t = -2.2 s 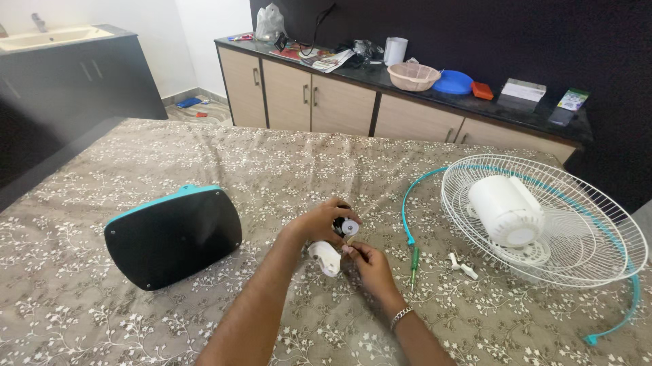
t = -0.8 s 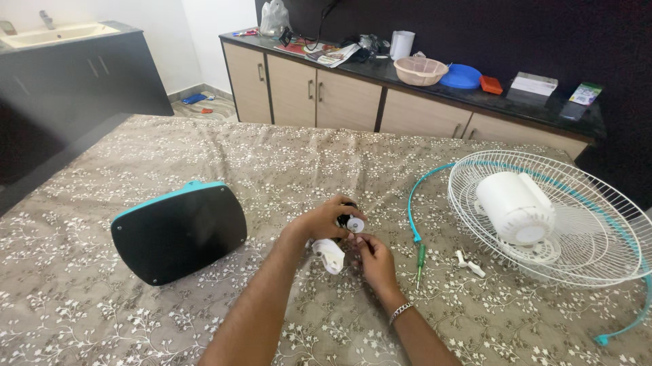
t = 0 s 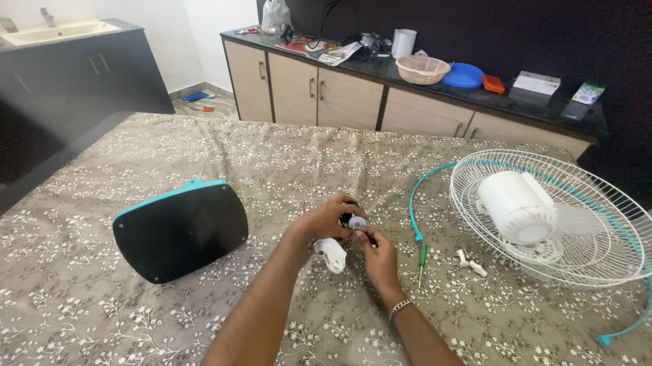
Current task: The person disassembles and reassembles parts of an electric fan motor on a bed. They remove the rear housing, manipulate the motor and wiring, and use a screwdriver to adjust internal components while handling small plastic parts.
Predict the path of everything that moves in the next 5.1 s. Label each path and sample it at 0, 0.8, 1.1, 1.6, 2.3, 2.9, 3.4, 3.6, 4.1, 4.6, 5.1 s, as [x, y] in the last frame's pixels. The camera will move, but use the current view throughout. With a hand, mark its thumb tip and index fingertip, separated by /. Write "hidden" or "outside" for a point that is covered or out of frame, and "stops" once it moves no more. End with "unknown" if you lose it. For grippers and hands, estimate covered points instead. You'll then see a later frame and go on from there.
green-handled screwdriver: [423, 260] [423, 260] [423, 260] [422, 258] [374, 244] [365, 254] [365, 253] stops
right hand: [360, 234]/[358, 229] [359, 232]/[360, 230] [371, 225]/[369, 230] [415, 256]/[427, 250] [373, 249]/[375, 237] [371, 257]/[362, 247] [372, 258]/[363, 247] [373, 257]/[365, 244] stops

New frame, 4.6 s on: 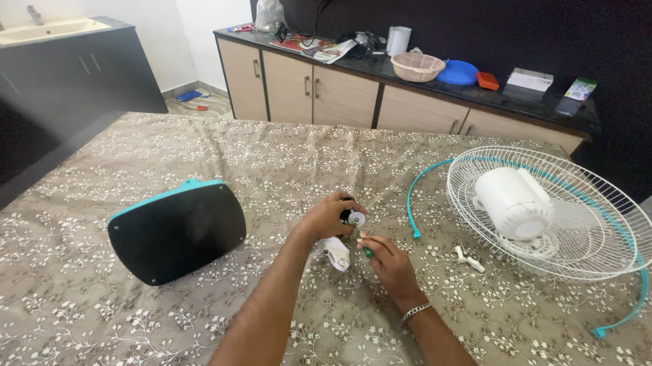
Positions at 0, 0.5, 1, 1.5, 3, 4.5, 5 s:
green-handled screwdriver: [366, 249] [366, 247] [365, 248] [364, 246] [376, 255] [379, 225] [380, 227]
left hand: [349, 234]/[363, 212] [350, 234]/[364, 212] [350, 233]/[364, 211] [353, 232]/[360, 220] [353, 232]/[358, 222] [361, 234]/[363, 222] [356, 237]/[363, 227]
right hand: [371, 253]/[363, 241] [369, 251]/[363, 238] [371, 253]/[363, 240] [367, 253]/[359, 240] [377, 261]/[373, 247] [367, 223]/[362, 224] [368, 224]/[362, 227]

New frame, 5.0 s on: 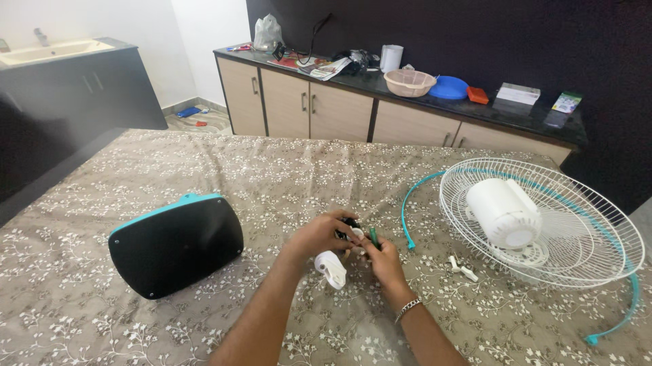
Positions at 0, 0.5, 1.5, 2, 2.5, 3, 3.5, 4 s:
green-handled screwdriver: [374, 239] [397, 247] [370, 258] [364, 261] [364, 255] stops
right hand: [363, 237]/[357, 240] [403, 237]/[388, 244] [360, 258]/[368, 249] [355, 260]/[362, 251] [358, 266]/[358, 255] stops

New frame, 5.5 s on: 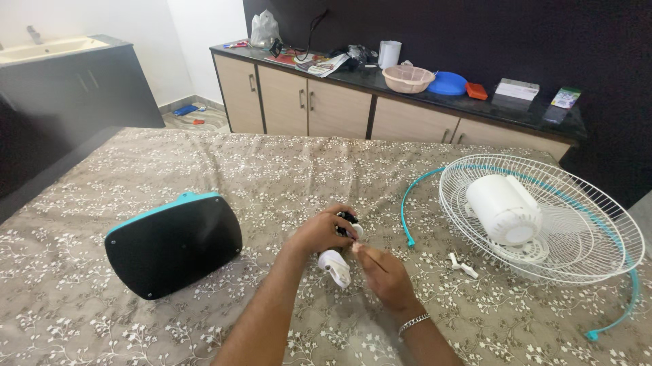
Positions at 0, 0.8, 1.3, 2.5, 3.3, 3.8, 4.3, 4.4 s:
green-handled screwdriver: [368, 254] [368, 249] [366, 255] [365, 251] [393, 246] [398, 254] [405, 260] [405, 260]
left hand: [348, 244]/[356, 234] [349, 243]/[357, 234] [348, 242]/[356, 233] [349, 244]/[356, 232] [348, 249]/[355, 234] [350, 252]/[357, 239] [362, 230]/[362, 217] [359, 227]/[360, 215]
right hand: [361, 264]/[353, 251] [365, 261]/[362, 247] [364, 263]/[353, 256] [361, 257]/[368, 257] [381, 242]/[385, 236] [387, 252]/[398, 247] [348, 259]/[363, 250] [349, 257]/[363, 248]

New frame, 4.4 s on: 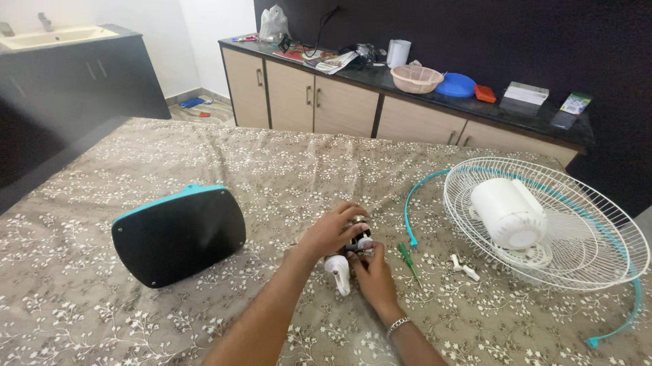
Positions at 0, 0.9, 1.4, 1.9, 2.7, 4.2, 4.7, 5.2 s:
fan motor with white plastic bracket: [354, 240] [346, 238] [341, 239] [342, 238] [337, 236] [335, 236] [328, 245] [327, 240]
left hand: [363, 226]/[364, 214] [347, 248]/[337, 218] [332, 244]/[311, 231] [323, 235]/[322, 231] [308, 232]/[313, 229] [298, 235]/[301, 225] [290, 232]/[291, 227] [283, 222]/[294, 232]
right hand: [352, 256]/[366, 248] [359, 253]/[369, 253] [353, 256]/[375, 244] [349, 260]/[372, 238] [347, 257]/[364, 235] [347, 254]/[352, 249] [355, 255]/[350, 259] [321, 261]/[351, 216]

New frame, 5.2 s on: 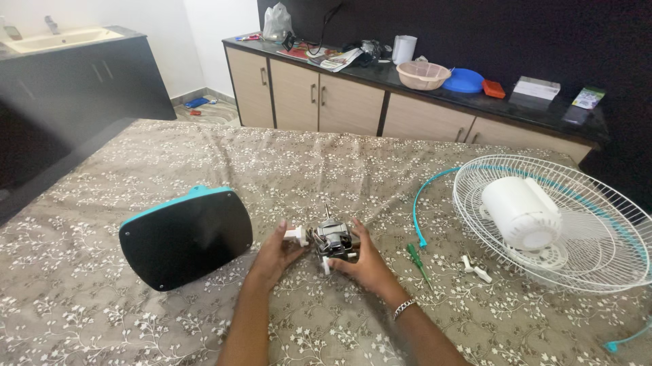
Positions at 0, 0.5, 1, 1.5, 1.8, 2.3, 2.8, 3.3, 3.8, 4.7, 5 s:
fan motor with white plastic bracket: [332, 241] [339, 244] [342, 243] [342, 243] [344, 241] [349, 241] [342, 242] stops
small white plastic knob: [466, 261] [466, 261] [466, 261] [466, 261] [466, 261] [466, 261] [466, 261] [460, 260] [449, 261] [452, 250] [452, 250]
left hand: [288, 224]/[299, 233] [300, 232]/[297, 219] [295, 226]/[300, 212] [295, 225]/[300, 209] [302, 229]/[306, 217] [309, 234]/[303, 222] [309, 236]/[310, 228] [303, 230]/[304, 226] stops
right hand: [327, 262]/[356, 217] [329, 278]/[362, 219] [329, 281]/[361, 224] [332, 280]/[363, 224] [333, 277]/[365, 221] [339, 275]/[366, 222] [405, 243]/[410, 242] [461, 264]/[464, 263] [455, 270]/[459, 267] [453, 275]/[451, 266] [460, 262]/[457, 255]

